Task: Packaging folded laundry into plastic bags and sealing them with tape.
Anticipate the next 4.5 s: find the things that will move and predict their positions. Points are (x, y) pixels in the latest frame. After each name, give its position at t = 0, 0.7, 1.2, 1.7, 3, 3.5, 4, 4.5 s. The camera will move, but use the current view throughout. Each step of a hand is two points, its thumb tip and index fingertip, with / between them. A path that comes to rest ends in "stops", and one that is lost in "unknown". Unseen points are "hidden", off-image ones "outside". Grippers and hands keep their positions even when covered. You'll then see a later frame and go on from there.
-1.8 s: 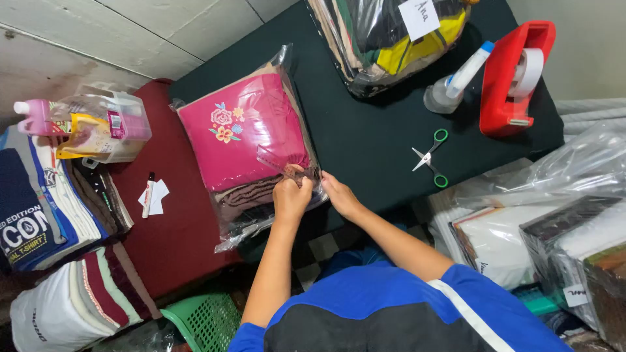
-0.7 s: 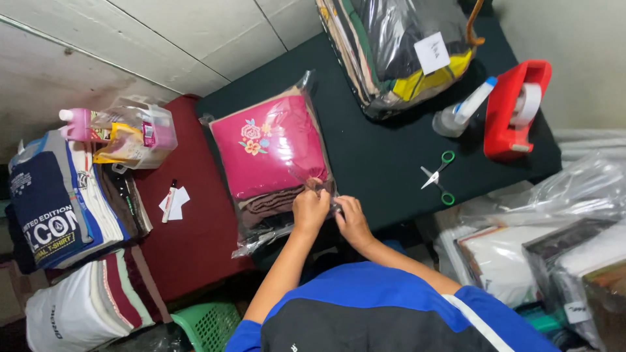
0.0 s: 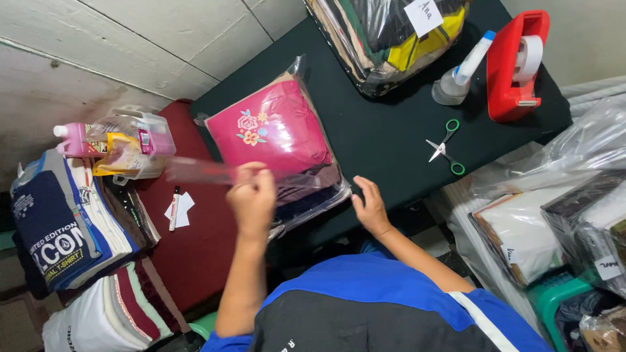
clear plastic ruler: (245, 175) (240, 209) (304, 168) (350, 138) (391, 158) (306, 215) stops
plastic bag of folded laundry with pink floral top: (276, 145) (276, 145) (276, 145) (276, 145) (274, 179) (268, 179) (255, 177) (249, 179)
left hand: (265, 171)/(265, 169) (259, 204)/(261, 208) (325, 203)/(326, 197) (245, 193)/(250, 187) (298, 261)/(283, 262) (293, 263)/(294, 262) (280, 268)/(269, 261) (279, 270)/(268, 255)
right hand: (352, 198)/(354, 181) (357, 185)/(356, 173) (338, 236)/(339, 204) (386, 166)/(385, 160) (424, 150)/(425, 136) (306, 253)/(296, 251) (290, 256)/(289, 256) (283, 256)/(281, 257)

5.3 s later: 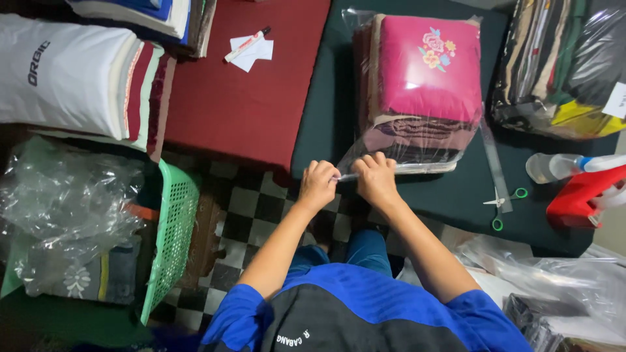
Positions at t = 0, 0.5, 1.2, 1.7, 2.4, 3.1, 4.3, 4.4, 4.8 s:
clear plastic ruler: (495, 161) (495, 161) (495, 161) (495, 161) (490, 175) (397, 187) (472, 189) (475, 186) (528, 173)
plastic bag of folded laundry with pink floral top: (419, 93) (418, 95) (419, 94) (416, 96) (428, 98) (418, 108) (403, 107) (408, 103) (416, 97)
left hand: (335, 180)/(337, 177) (331, 178)/(331, 177) (345, 176)/(345, 174) (341, 182)/(331, 164) (336, 178)/(337, 171) (326, 191)/(326, 187) (321, 191)/(322, 183) (322, 189)/(325, 182) (326, 185)/(323, 176)
right hand: (359, 173)/(354, 168) (368, 174)/(367, 172) (368, 174)/(367, 172) (440, 177)/(441, 168) (487, 199)/(499, 188) (421, 188)/(409, 173) (478, 201)/(501, 189) (476, 204)/(496, 196) (522, 180)/(529, 177)

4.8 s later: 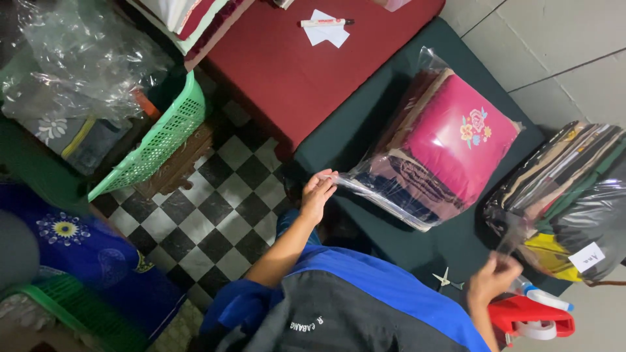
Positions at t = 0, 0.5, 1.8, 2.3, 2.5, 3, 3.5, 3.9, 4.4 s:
clear plastic ruler: (504, 252) (372, 144) (347, 145) (348, 145) (348, 144) (352, 148) (353, 148) (359, 149) (355, 152)
plastic bag of folded laundry with pink floral top: (442, 147) (446, 144) (443, 145) (446, 141) (447, 141) (446, 140) (446, 138) (450, 136) (449, 144)
left hand: (330, 180)/(330, 171) (325, 180)/(313, 165) (332, 174)/(338, 173) (339, 176)/(345, 175) (341, 175)/(345, 177) (347, 181)/(352, 181) (349, 182)/(354, 184) (349, 192)/(355, 184) (349, 191)/(356, 185)
right hand: (491, 258)/(498, 259) (378, 142)/(379, 144) (351, 151)/(355, 150) (351, 149)/(357, 145) (351, 150)/(359, 146) (358, 157)/(366, 157) (363, 159)/(369, 160) (365, 158)/(370, 158) (354, 166)/(352, 160)

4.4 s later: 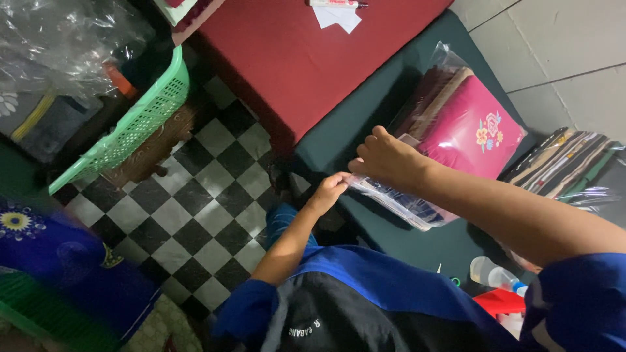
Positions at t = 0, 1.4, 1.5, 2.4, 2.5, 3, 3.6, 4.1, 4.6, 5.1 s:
clear plastic ruler: (377, 162) (367, 155) (366, 155) (366, 155) (365, 154) (365, 157) (362, 158) (349, 167) (347, 155) (318, 146)
plastic bag of folded laundry with pink floral top: (452, 142) (449, 141) (449, 140) (443, 143) (444, 141) (438, 147) (436, 145) (429, 145) (411, 145) (384, 137)
left hand: (347, 184)/(354, 179) (344, 183)/(348, 178) (343, 184)/(347, 178) (334, 189)/(340, 183) (334, 188)/(339, 181) (335, 185)/(341, 180) (338, 193)/(342, 175) (337, 188)/(338, 179) (330, 187)/(330, 176) (327, 193)/(322, 181)
right hand: (369, 171)/(365, 165) (389, 170)/(392, 168) (392, 170)/(394, 168) (389, 166)/(389, 164) (389, 166)/(389, 163) (390, 170)/(388, 166) (389, 171)/(392, 166) (392, 177)/(380, 155) (507, 256)/(515, 245) (499, 326)/(502, 325)

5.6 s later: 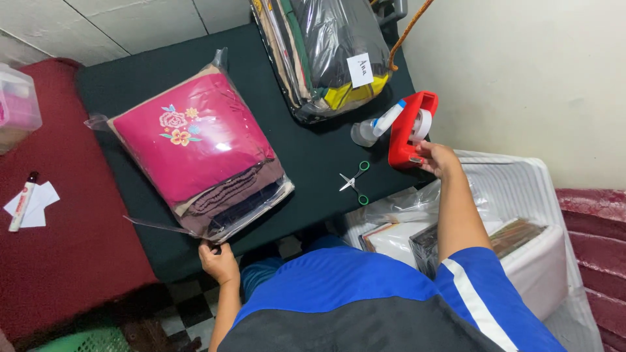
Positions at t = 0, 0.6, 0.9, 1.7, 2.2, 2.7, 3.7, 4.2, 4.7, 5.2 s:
clear plastic ruler: (161, 227) (160, 226) (158, 225) (160, 221) (194, 196) (192, 208) hidden hidden hidden hidden
plastic bag of folded laundry with pink floral top: (201, 152) (198, 151) (197, 150) (203, 148) (220, 133) (206, 135) (183, 152) (181, 150) stops
strip of clear tape: hidden hidden (413, 155) (409, 166) (399, 205) (202, 215) (189, 223) (205, 207) (202, 211) (198, 209)
left hand: (221, 237)/(208, 235) (220, 237)/(205, 234) (220, 234)/(206, 233) (218, 235)/(207, 233) (213, 227)/(201, 221) stops
right hand: (423, 140)/(419, 145) (421, 143)/(416, 147) (425, 154)/(421, 146) (410, 166)/(408, 164) (399, 193)/(396, 194) (230, 214)/(210, 216) (187, 225)/(184, 221) (201, 205)/(204, 205) (202, 211)/(202, 206) (199, 214)/(188, 195)

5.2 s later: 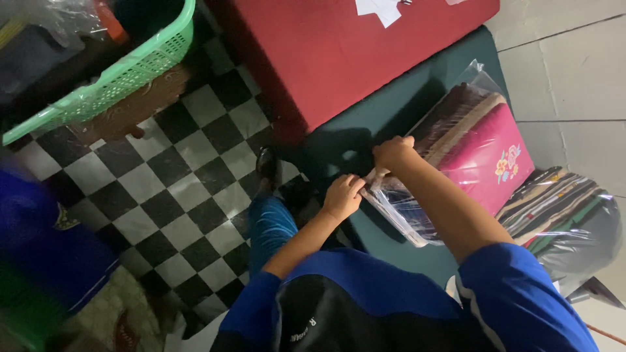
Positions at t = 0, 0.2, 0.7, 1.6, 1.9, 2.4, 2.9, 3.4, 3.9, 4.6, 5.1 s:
clear plastic ruler: hidden hidden hidden hidden hidden (351, 152) (339, 147) (344, 148) (345, 146) (348, 145) (364, 166)
plastic bag of folded laundry with pink floral top: (457, 158) (457, 160) (455, 159) (450, 164) (449, 161) (400, 160) (394, 152) (397, 154) (397, 153) (400, 153) (433, 161)
strip of clear tape: hidden hidden hidden hidden hidden hidden hidden (446, 314) (447, 320) (424, 315) (482, 231)
left hand: (357, 191)/(363, 181) (358, 191)/(364, 180) (358, 189)/(361, 181) (354, 193)/(359, 184) (349, 194)/(352, 184) (338, 202)/(335, 192) (334, 200)/(329, 189) (336, 202)/(331, 190) (337, 200)/(332, 190) (338, 196)/(335, 184) (340, 189)/(342, 178)
right hand: (382, 182)/(382, 161) (385, 163)/(388, 151) (373, 175)/(379, 155) (381, 169)/(383, 150) (373, 200)/(375, 185) (464, 323)/(468, 319) (458, 320)/(452, 316) (447, 317)/(442, 312) (450, 323)/(449, 316) (423, 316)/(421, 312) (484, 253)/(489, 237)

